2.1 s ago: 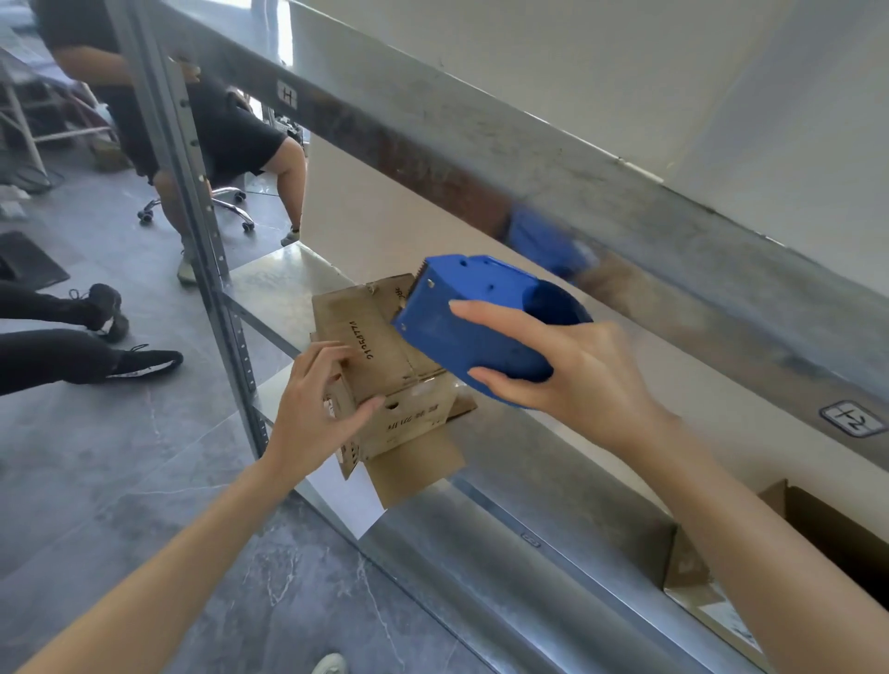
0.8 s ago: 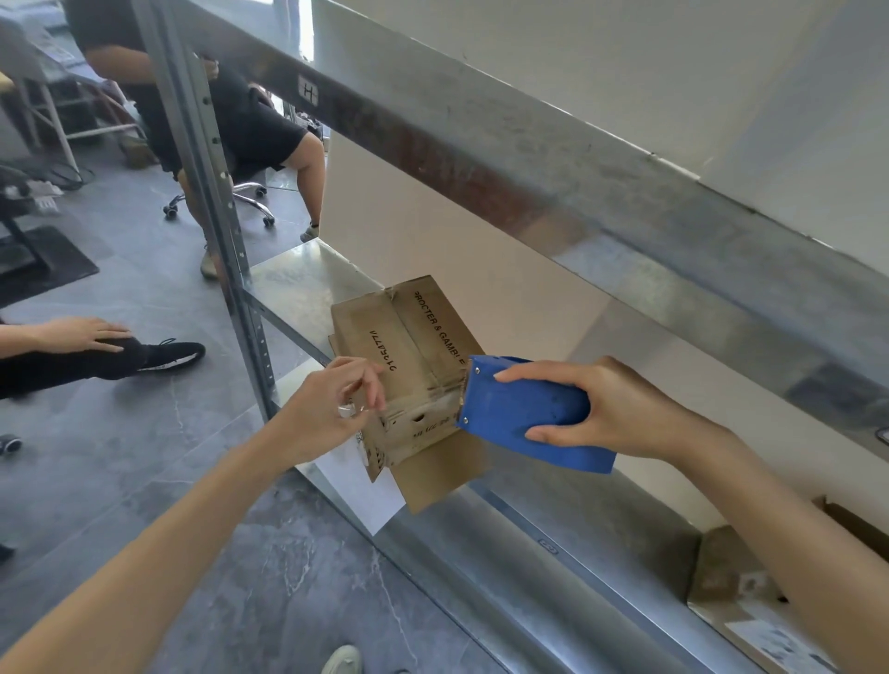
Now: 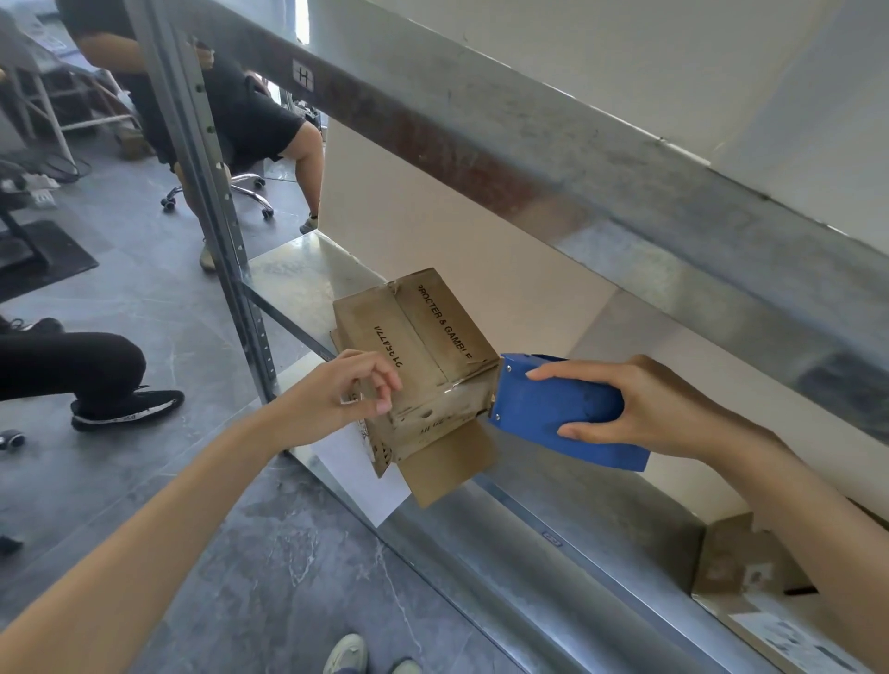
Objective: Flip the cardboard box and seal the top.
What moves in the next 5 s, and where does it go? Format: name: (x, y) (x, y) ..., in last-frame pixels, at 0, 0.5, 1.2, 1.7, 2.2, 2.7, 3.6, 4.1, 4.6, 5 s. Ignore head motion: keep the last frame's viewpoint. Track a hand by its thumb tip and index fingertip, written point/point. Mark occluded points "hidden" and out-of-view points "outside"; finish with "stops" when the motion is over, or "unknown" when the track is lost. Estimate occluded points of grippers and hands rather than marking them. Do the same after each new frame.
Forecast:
small brown cardboard box: (415, 374) (415, 374) (415, 374) (415, 374) (430, 357) (428, 345) (437, 352) (436, 352) (433, 346) (433, 334)
blue tape dispenser: (568, 410) (575, 419) (586, 420) (584, 415) (579, 402) (575, 384) (570, 380) (586, 392) (562, 365) (562, 378)
left hand: (394, 401)/(400, 392) (406, 410)/(403, 411) (399, 425)/(420, 399) (405, 422)/(425, 386) (389, 400)/(421, 374) (413, 410)/(416, 382) (424, 405)/(417, 367) (422, 403)/(418, 366) (421, 403)/(418, 368) (433, 395)/(417, 363)
right hand: (560, 429)/(534, 374) (571, 437)/(557, 400) (584, 436)/(563, 391) (579, 433)/(558, 390) (576, 420)/(558, 380) (569, 407)/(551, 370) (569, 408)/(546, 368) (592, 424)/(571, 386) (559, 389)/(539, 353) (560, 402)/(542, 364)

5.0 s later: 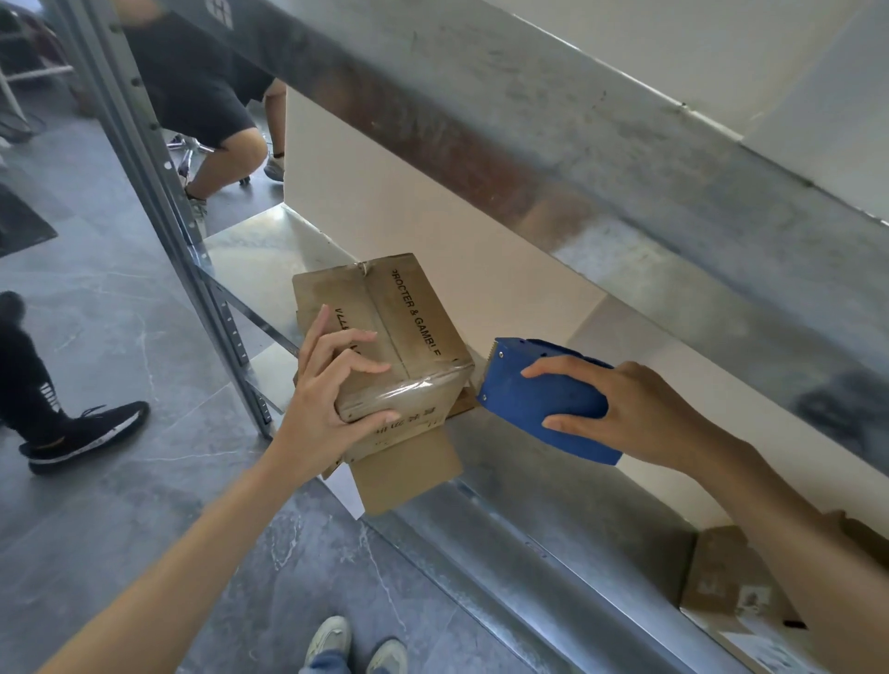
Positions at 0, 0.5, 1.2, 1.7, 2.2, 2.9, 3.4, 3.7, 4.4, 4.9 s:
small brown cardboard box: (385, 367) (362, 375) (366, 374) (366, 365) (367, 364) (369, 364) (369, 364) (372, 361) (367, 356) (364, 357)
blue tape dispenser: (551, 397) (541, 434) (550, 393) (504, 358) (534, 404) (549, 433) (547, 434) (555, 431) stops
left hand: (403, 409)/(386, 370) (363, 412)/(352, 381) (362, 411)/(356, 378) (365, 403)/(358, 368) (371, 401)/(362, 362) (374, 401)/(362, 361) (374, 403)/(362, 358) (382, 399)/(367, 356) (368, 379)/(329, 317) (345, 371)/(346, 334)
right hand: (548, 418)/(529, 375) (549, 457)/(518, 407) (537, 402)/(511, 352) (472, 370)/(452, 330) (518, 404)/(535, 355) (531, 442)/(545, 391) (535, 429)/(551, 379) (422, 388)/(431, 317) (393, 375)/(385, 333) (392, 361)/(384, 336)

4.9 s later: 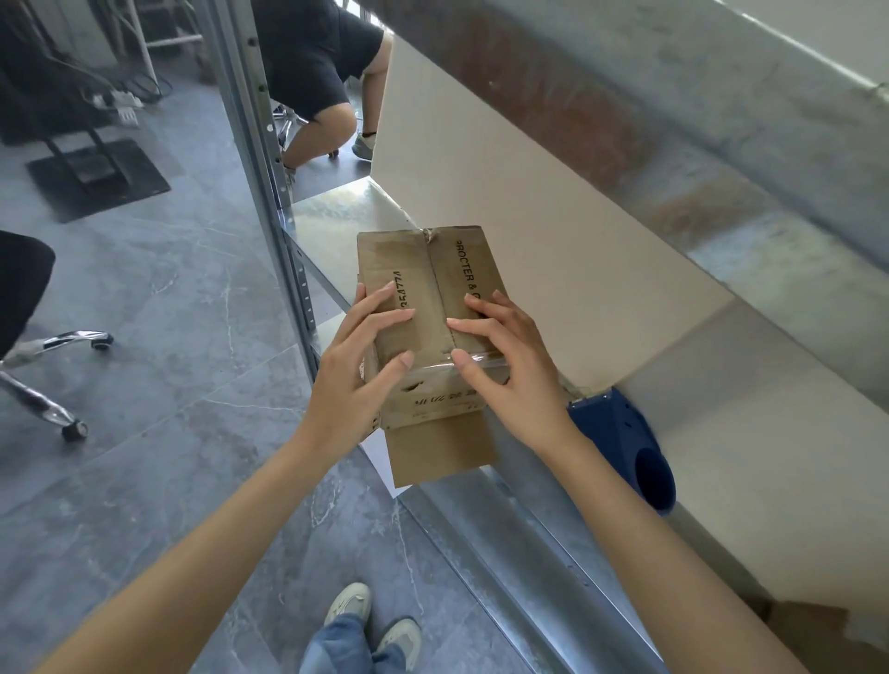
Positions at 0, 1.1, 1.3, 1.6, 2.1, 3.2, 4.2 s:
small brown cardboard box: (431, 342) (440, 342) (439, 340) (438, 339) (437, 339) (462, 342) (433, 331)
left hand: (410, 353)/(416, 315) (447, 385)/(421, 308) (435, 379)/(420, 308) (417, 384)/(412, 312) (420, 384)/(414, 316) (403, 382)/(391, 296) (400, 326)/(412, 279)
right hand: (458, 351)/(454, 323) (477, 365)/(516, 284) (484, 367)/(497, 290) (498, 370)/(496, 305) (517, 321)/(500, 301) (513, 360)/(509, 281) (425, 369)/(495, 320)

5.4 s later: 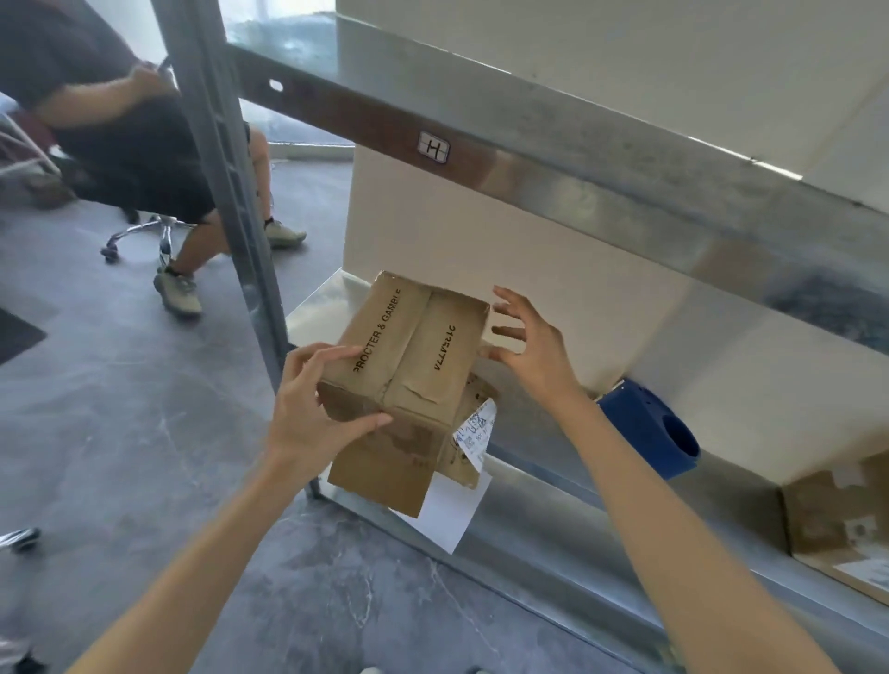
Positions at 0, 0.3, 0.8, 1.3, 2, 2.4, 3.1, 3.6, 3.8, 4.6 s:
small brown cardboard box: (410, 385) (431, 380) (508, 388) (475, 368) (530, 372) (539, 374) stops
blue tape dispenser: (646, 428) (646, 428) (646, 428) (646, 428) (646, 428) (646, 428) (649, 428) (628, 424) (628, 424) (690, 417)
left hand: (395, 421)/(364, 352) (438, 396)/(395, 341) (516, 396)/(481, 351) (477, 359)/(437, 329) (564, 401)/(539, 362) (571, 400)/(546, 351) (576, 419)/(524, 371) (583, 431)/(543, 388) (574, 431)/(549, 387) (635, 402)/(652, 363)
right hand: (474, 351)/(493, 289) (488, 365)/(490, 319) (555, 410)/(560, 337) (523, 411)/(528, 358) (580, 383)/(573, 330) (582, 378)/(575, 329) (648, 400)/(644, 366) (629, 434)/(640, 380) (636, 435)/(635, 379) (726, 450)/(710, 388)

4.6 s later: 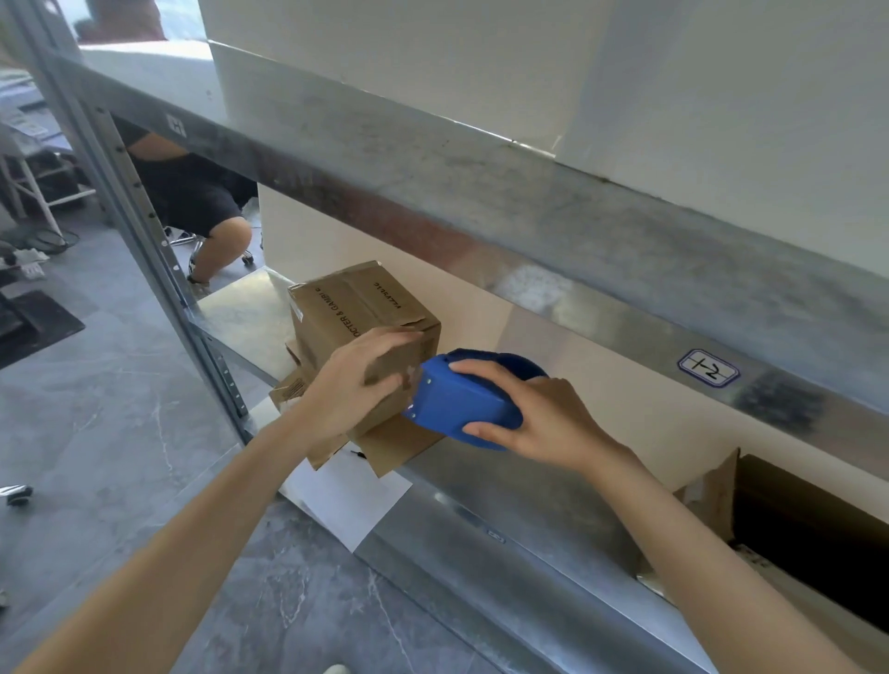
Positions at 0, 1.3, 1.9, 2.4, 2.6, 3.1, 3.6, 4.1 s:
small brown cardboard box: (363, 356) (363, 356) (357, 351) (354, 348) (355, 349) (353, 348) (352, 350) (317, 372)
blue tape dispenser: (476, 397) (460, 376) (449, 364) (449, 361) (449, 362) (451, 360) (444, 357) (374, 363)
left hand: (402, 373)/(421, 335) (328, 371)/(346, 347) (337, 363)/(345, 355) (344, 352)/(354, 347) (341, 341)/(350, 345) (346, 363)/(351, 340) (371, 393)/(370, 346) (303, 402)/(313, 355)
right hand: (468, 422)/(458, 359) (463, 394)/(450, 341) (455, 389)/(440, 332) (456, 385)/(442, 329) (455, 386)/(442, 332) (458, 387)/(443, 330) (450, 385)/(431, 326) (381, 391)/(356, 338)

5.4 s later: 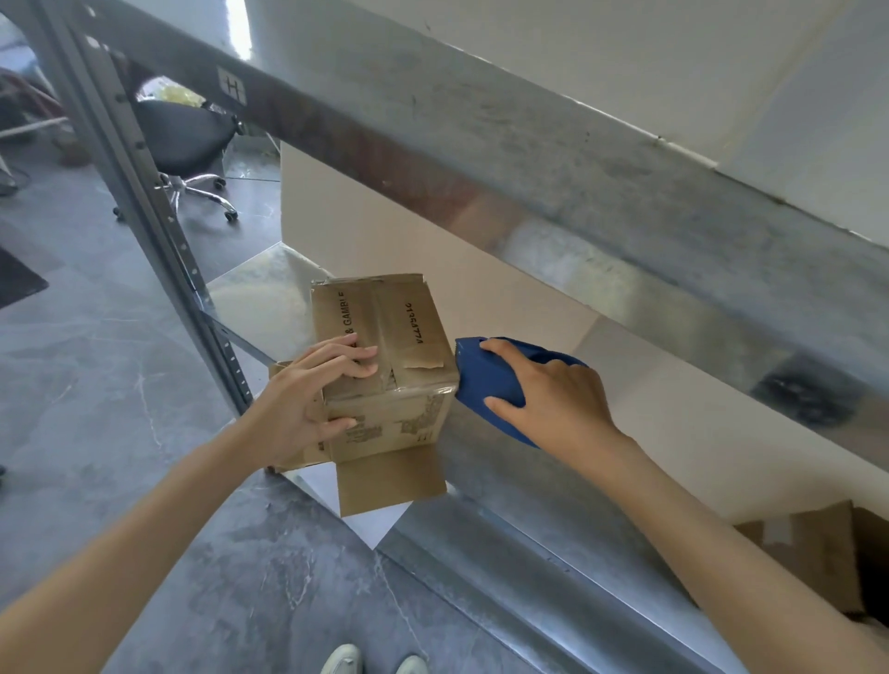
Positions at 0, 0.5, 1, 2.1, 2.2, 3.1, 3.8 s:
blue tape dispenser: (517, 388) (507, 379) (522, 424) (529, 431) stops
left hand: (357, 423)/(372, 369) (368, 417)/(383, 360) (369, 409)/(379, 359) (379, 395)/(372, 356) (372, 396)/(366, 355) (349, 374)/(360, 349) (310, 391)/(352, 356)
right hand: (491, 383)/(489, 331) (469, 368)/(477, 332) (506, 418)/(523, 381) (427, 385)/(425, 338) (423, 385)/(420, 338) (437, 343)/(426, 340) (461, 372)/(433, 332)

